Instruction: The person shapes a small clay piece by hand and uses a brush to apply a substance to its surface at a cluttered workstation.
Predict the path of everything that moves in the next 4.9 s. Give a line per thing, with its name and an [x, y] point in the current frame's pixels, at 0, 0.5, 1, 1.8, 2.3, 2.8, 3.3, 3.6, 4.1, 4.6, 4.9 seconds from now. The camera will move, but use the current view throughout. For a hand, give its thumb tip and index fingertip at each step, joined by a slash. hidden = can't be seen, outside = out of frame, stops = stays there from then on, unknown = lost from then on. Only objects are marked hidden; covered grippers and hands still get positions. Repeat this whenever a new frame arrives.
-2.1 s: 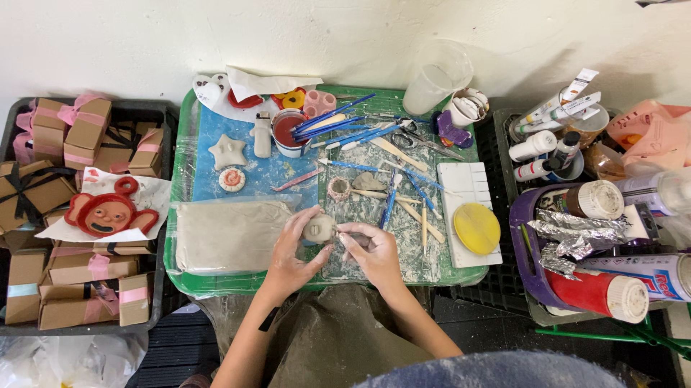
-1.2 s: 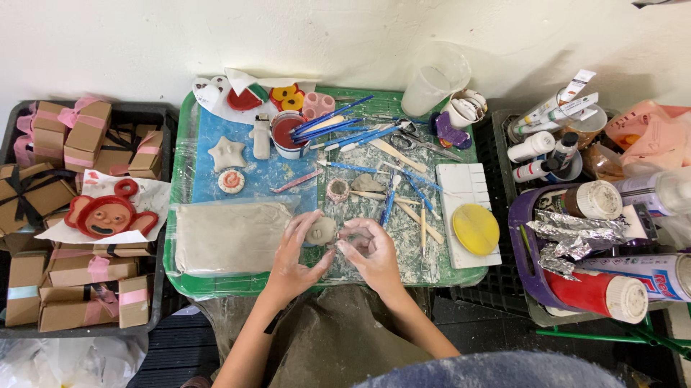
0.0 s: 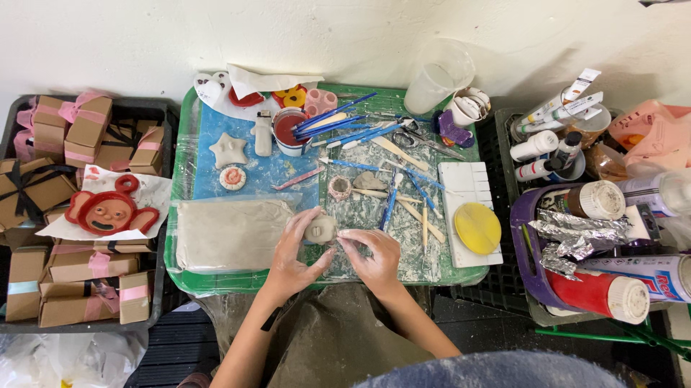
right hand: [338, 239]/[346, 233] [340, 241]/[352, 220] [342, 240]/[349, 216] [338, 240]/[344, 223] [340, 240]/[345, 225] [344, 251]/[339, 241] [333, 246]/[333, 238] [333, 242]/[335, 236] [342, 246]/[339, 241] [335, 248]/[343, 240] [338, 251]/[346, 239]

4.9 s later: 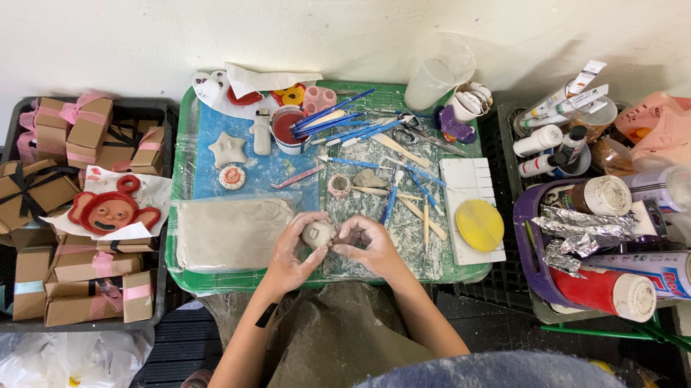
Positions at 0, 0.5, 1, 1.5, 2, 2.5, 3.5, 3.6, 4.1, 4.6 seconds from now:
small round grey clay piece: [318, 234] [319, 234] [315, 230] [318, 232] [323, 229] [326, 234] [332, 229] [334, 227] [340, 226] [343, 234]
left hand: [325, 248]/[324, 217] [324, 247]/[325, 217] [323, 243]/[320, 212] [324, 246]/[323, 214] [327, 246]/[325, 212] [333, 251]/[328, 215] [338, 246]/[329, 210] [344, 249]/[332, 208] [346, 243]/[329, 209] [351, 253]/[338, 218]
right hand: [338, 249]/[345, 238] [339, 248]/[345, 237] [338, 244]/[343, 234] [338, 243]/[341, 233] [339, 242]/[341, 235] [345, 243]/[345, 240] [379, 209]/[383, 208] [383, 192]/[384, 183] [385, 233]/[375, 224] [368, 247]/[371, 235]

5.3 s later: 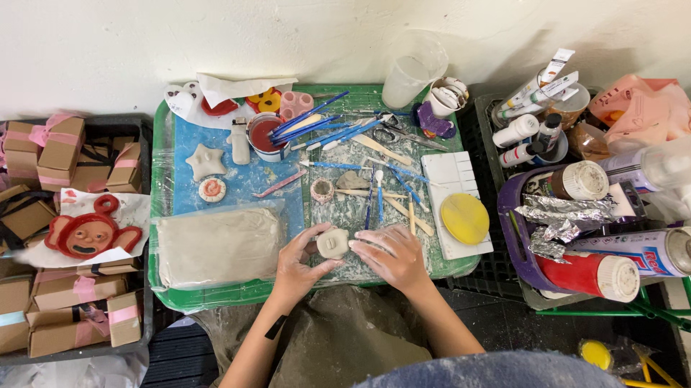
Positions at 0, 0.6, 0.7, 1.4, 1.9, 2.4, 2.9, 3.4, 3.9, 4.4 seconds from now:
left hand: [341, 262]/[328, 224] [339, 260]/[326, 224] [338, 260]/[326, 224] [338, 260]/[324, 224] [337, 260]/[324, 224] [338, 266]/[327, 227] [336, 265]/[328, 227] [335, 262]/[325, 223] [330, 251]/[322, 221] [335, 257]/[331, 226]
right hand: [355, 252]/[354, 244] [347, 250]/[351, 243] [352, 252]/[354, 247] [354, 254]/[352, 250] [351, 253]/[349, 245] [352, 250]/[353, 242] [354, 261]/[356, 255] [349, 256]/[352, 251] [367, 229]/[368, 220] [349, 241]/[349, 232]

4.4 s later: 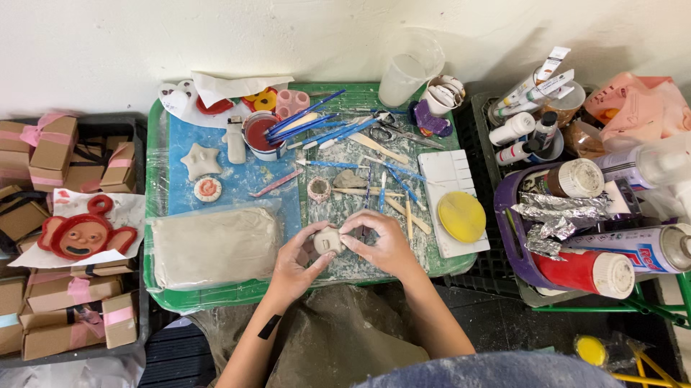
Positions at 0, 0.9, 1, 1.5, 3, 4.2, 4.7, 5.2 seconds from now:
small round grey clay piece: [328, 240] [330, 242] [330, 243] [329, 240] [328, 255] [322, 244] stops
left hand: [332, 256]/[327, 225] [331, 257]/[328, 226] [332, 257]/[329, 227] [328, 255]/[327, 223] [325, 277]/[333, 237] [316, 259]/[324, 226] [316, 260]/[323, 226] [322, 260]/[324, 225]
right hand: [346, 241]/[346, 231] [346, 238]/[347, 224] [345, 238]/[344, 224] [351, 245]/[349, 233] [345, 250]/[347, 243] [332, 262]/[332, 249] [334, 259]/[335, 250] [333, 257]/[338, 246]

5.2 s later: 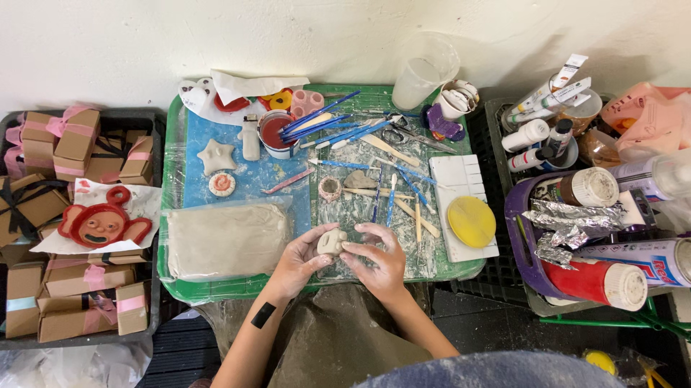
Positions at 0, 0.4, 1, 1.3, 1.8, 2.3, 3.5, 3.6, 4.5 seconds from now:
dark blue handled paintbrush: [376, 205] [376, 205] [376, 205] [376, 205] [376, 205] [376, 205] [376, 205] [376, 205] [360, 220]
right hand: [343, 256]/[348, 246] [345, 259]/[343, 251] [342, 265]/[344, 252] [353, 256]/[356, 243] [345, 260]/[351, 245] [343, 258]/[350, 248] [361, 187]/[364, 185] [358, 185]/[358, 176] [368, 187]/[368, 184]

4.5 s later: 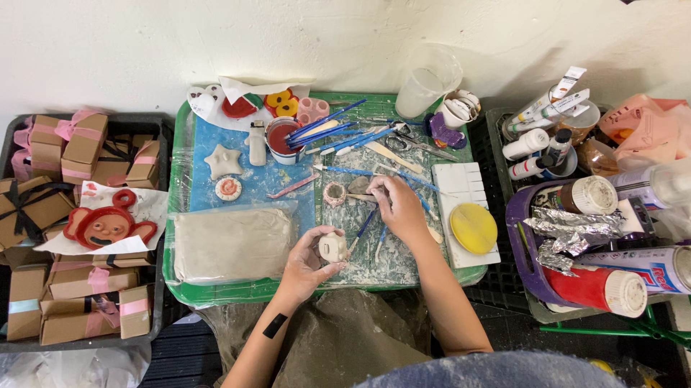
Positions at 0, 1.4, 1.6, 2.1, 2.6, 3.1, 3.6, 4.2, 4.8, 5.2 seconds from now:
right hand: [374, 191]/[374, 188] [364, 248]/[358, 247] [360, 253]/[357, 249] [353, 254]/[350, 247] [360, 252]/[359, 246] [353, 250]/[356, 244] [357, 250]/[354, 244] [350, 256]/[350, 248] [349, 257]/[350, 247] [356, 259]/[361, 254]

